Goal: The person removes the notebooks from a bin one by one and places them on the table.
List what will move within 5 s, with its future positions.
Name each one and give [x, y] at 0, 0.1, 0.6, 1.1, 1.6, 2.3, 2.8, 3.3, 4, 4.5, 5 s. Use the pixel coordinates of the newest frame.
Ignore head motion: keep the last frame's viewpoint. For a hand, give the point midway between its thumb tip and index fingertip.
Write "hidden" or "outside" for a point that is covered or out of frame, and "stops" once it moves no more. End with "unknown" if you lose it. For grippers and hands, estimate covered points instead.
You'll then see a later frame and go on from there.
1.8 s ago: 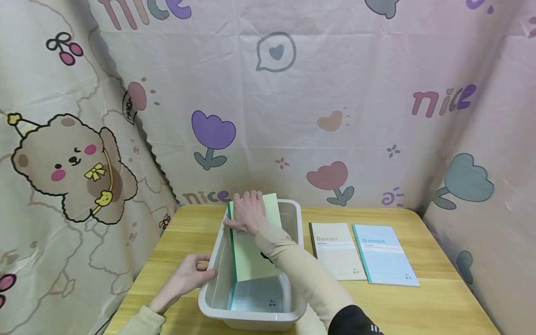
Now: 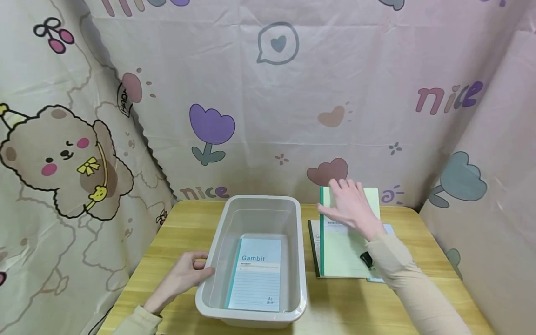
green notebook: [350, 233] [352, 240] [348, 268] [347, 280] [345, 284] stops
right hand: [320, 201] [322, 208] [321, 239] [318, 251] [316, 257] [316, 249] [314, 231] [299, 214] [264, 209] [241, 215] [232, 223]

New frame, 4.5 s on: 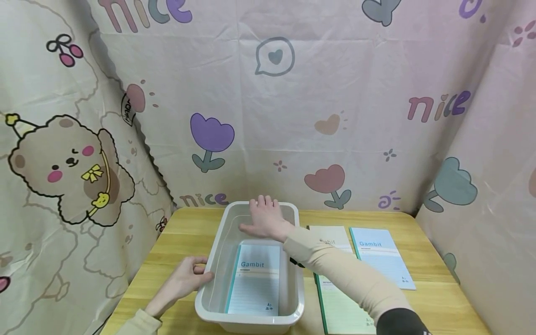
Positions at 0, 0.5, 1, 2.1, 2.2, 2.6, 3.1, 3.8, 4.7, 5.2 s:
light blue notebook: [256, 278] [256, 278] [256, 278] [255, 279] [255, 279] [255, 278] [255, 275] [256, 261] [264, 232] [277, 215]
right hand: [240, 220] [231, 228] [231, 243] [234, 261] [235, 261] [236, 260] [235, 259] [231, 243] [235, 210] [247, 186]

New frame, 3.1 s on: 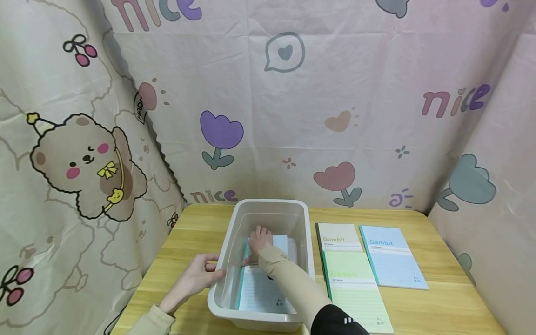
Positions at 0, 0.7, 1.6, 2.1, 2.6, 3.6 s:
light blue notebook: [265, 272] [265, 258] [274, 229] [288, 212] [326, 223] [414, 283]
right hand: [244, 255] [241, 239] [245, 207] [256, 183] [295, 194] [380, 252]

